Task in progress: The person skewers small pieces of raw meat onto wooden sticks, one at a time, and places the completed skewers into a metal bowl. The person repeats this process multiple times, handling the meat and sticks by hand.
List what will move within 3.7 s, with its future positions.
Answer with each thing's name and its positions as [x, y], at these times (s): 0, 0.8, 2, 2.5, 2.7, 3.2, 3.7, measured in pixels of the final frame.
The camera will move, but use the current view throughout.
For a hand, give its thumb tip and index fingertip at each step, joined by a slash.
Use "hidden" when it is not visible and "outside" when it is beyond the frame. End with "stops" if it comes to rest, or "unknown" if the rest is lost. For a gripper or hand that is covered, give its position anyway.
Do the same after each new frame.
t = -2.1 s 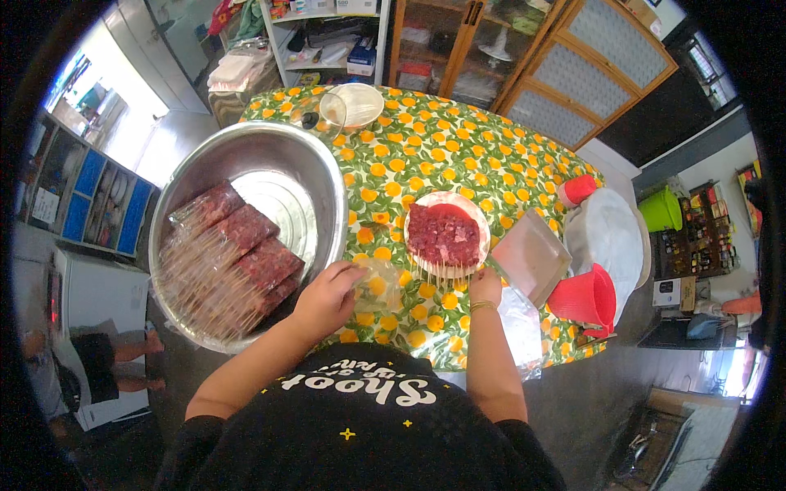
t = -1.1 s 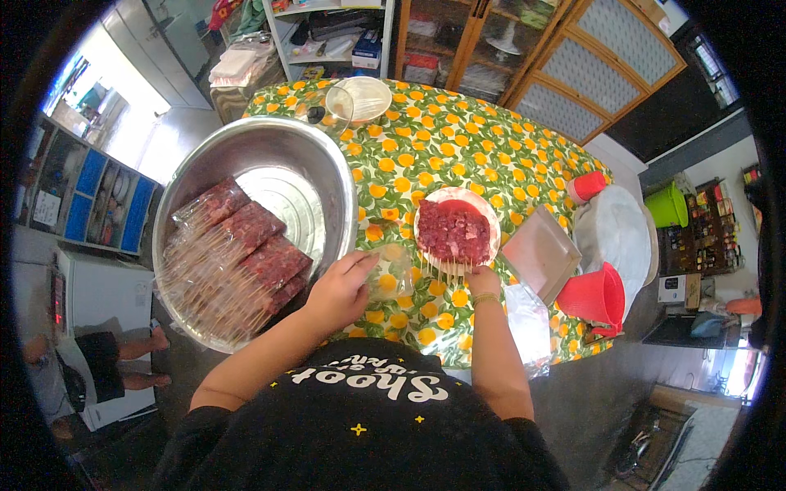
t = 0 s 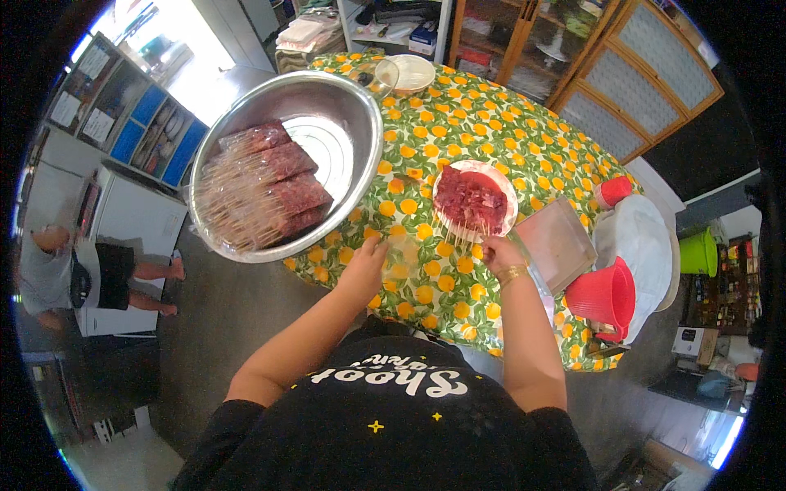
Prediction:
raw meat skewer: [476, 221] [396, 265] [391, 255] stops
left hand: [374, 268]/[385, 244] [400, 293]/[407, 272] [390, 304]/[397, 291] [387, 303]/[395, 289] stops
right hand: [483, 238]/[483, 241] [419, 291]/[419, 295] [456, 229]/[458, 234] [452, 233]/[453, 234] [457, 233]/[457, 233] [456, 225]/[455, 226] [455, 225]/[455, 225]

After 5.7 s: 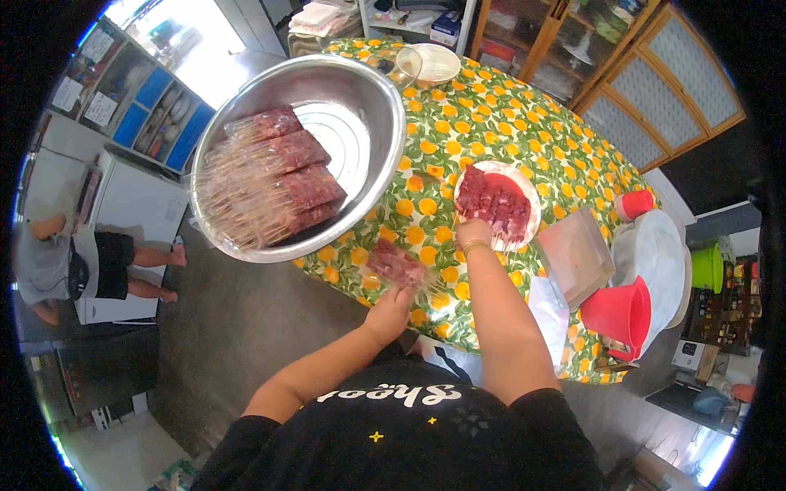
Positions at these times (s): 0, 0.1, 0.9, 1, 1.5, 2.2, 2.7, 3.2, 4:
raw meat skewer: [476, 204] [477, 203] [437, 305] [424, 294] [392, 271] [388, 272] hidden hidden hidden
raw meat skewer: hidden hidden hidden hidden hidden hidden [499, 211] [499, 217] [386, 268]
left hand: [405, 310]/[414, 294] [404, 310]/[410, 295] [406, 302]/[415, 280] [405, 303]/[416, 281] [401, 307]/[411, 287] [400, 309]/[412, 288] [405, 307]/[415, 292] [403, 299]/[397, 297] [403, 307]/[400, 302]
right hand: [460, 223]/[462, 227] [459, 223]/[460, 229] [473, 327]/[475, 325] [459, 313]/[460, 312] [442, 287]/[443, 286] [443, 294]/[446, 282] [481, 233]/[486, 229] [497, 247]/[496, 250] [420, 289]/[423, 287]

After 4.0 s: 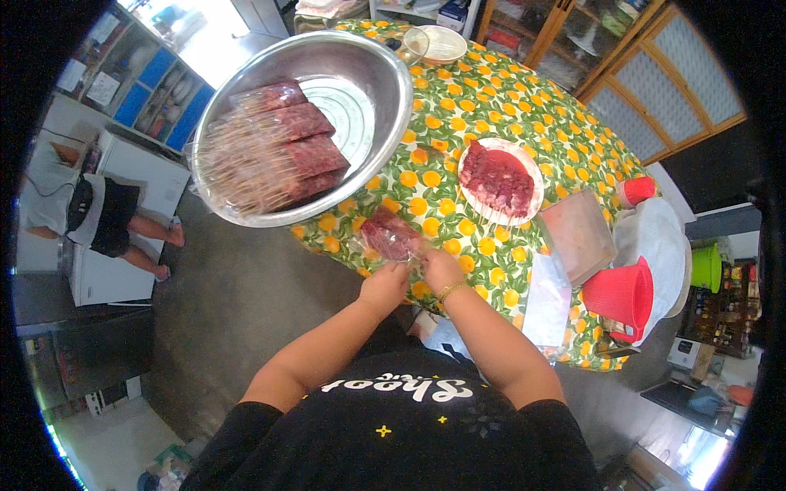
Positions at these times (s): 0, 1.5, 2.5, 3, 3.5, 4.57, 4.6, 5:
raw meat skewer: hidden hidden [502, 197] [480, 239] [409, 271] hidden hidden hidden
raw meat skewer: hidden hidden hidden hidden hidden [521, 202] [521, 202] [482, 242]
right hand: [422, 261]/[425, 260] [430, 280]/[429, 279] [498, 219]/[502, 216] [496, 287]/[498, 284] [448, 294]/[447, 293] [516, 228]/[521, 231] [516, 227]/[521, 231] [505, 284]/[507, 282]

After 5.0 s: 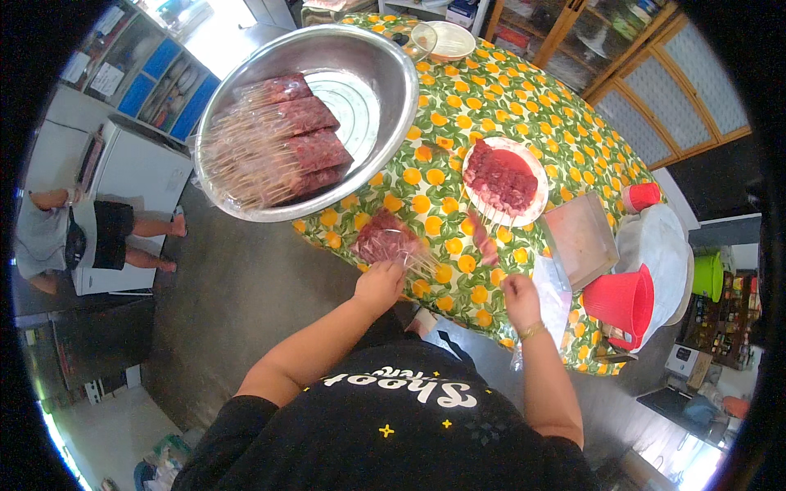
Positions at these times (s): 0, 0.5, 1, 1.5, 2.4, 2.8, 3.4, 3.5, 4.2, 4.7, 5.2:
clear plastic bag: [387, 243] [387, 243] [391, 243] [388, 245] [390, 249] [389, 244] [387, 244] [386, 248] [490, 220] [524, 283] [510, 333]
raw meat skewer: [484, 242] [395, 247] hidden hidden hidden hidden hidden hidden hidden hidden hidden
left hand: [401, 277]/[398, 271] [401, 277]/[397, 276] [404, 284]/[400, 278] [388, 272]/[381, 270] [371, 239]/[371, 235] [364, 235]/[356, 229] [357, 236]/[351, 230] [355, 238]/[348, 234] [504, 245]/[491, 164] [516, 248]/[524, 204] [443, 378]/[497, 360]
right hand: [505, 285]/[507, 283] [440, 291]/[443, 290] [429, 274]/[428, 272] [419, 254]/[420, 248] [413, 241]/[411, 225] [419, 239]/[423, 233] [407, 243]/[408, 229] [410, 242]/[406, 228] [597, 186]/[585, 124] [522, 326]/[541, 232] [525, 355]/[532, 304]

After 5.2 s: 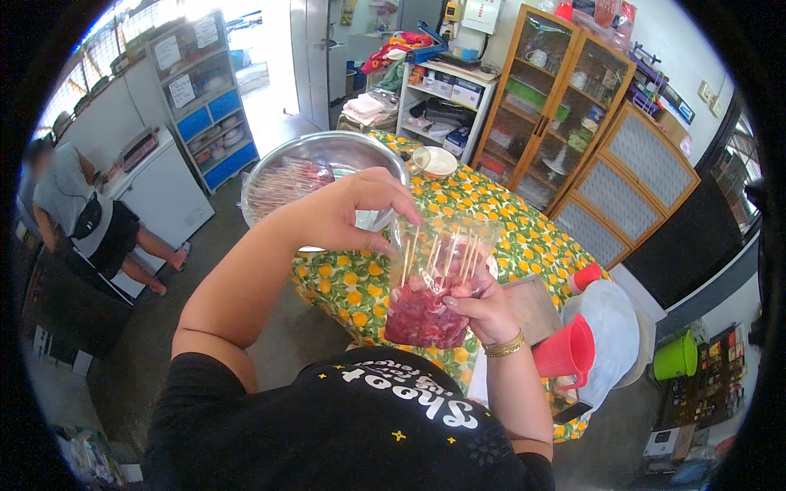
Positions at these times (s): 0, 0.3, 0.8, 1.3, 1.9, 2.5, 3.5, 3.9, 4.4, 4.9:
clear plastic bag: [437, 282] [436, 296] [465, 316] [446, 320] [413, 298] [352, 184] [308, 224] [307, 230] [323, 222] [328, 217]
left hand: [392, 247]/[414, 222] [387, 267]/[403, 255] [399, 334]/[424, 337] [356, 315]/[388, 273] [407, 300]/[417, 290] [342, 177]/[346, 176] [302, 203]/[306, 199] [297, 212]/[300, 210] [332, 234]/[342, 225] [336, 232]/[351, 221]
right hand: [449, 300]/[450, 264] [452, 320]/[443, 278] [454, 346]/[448, 305] [455, 346]/[450, 318] [445, 298]/[439, 290] [365, 191]/[364, 187] [334, 222]/[349, 219] [334, 224]/[349, 220] [321, 245]/[319, 240] [483, 428]/[480, 433]

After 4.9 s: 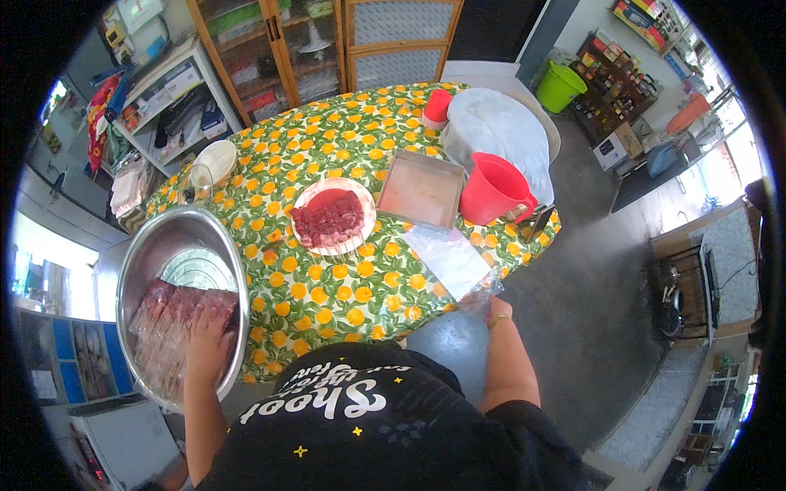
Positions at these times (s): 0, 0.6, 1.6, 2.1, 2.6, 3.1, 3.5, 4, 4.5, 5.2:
clear plastic bag: hidden [465, 281] [494, 251] [471, 253] [444, 253] [423, 261] [416, 311] [412, 322] stops
left hand: [227, 339]/[223, 314] [321, 340]/[318, 323] [346, 330]/[344, 312] [373, 300]/[372, 289] [401, 296]/[415, 285] [386, 281]/[387, 276] [406, 316]/[405, 313] [393, 318]/[387, 313] [397, 318]/[387, 314] [401, 316]/[384, 309]
right hand: [489, 295]/[490, 299] [482, 265]/[500, 260] [508, 259]/[511, 255] [496, 245]/[486, 244] [483, 243]/[469, 237] [482, 260]/[477, 247] [433, 302]/[417, 293] [425, 307]/[430, 301] [424, 318]/[430, 306] [419, 317]/[417, 311]

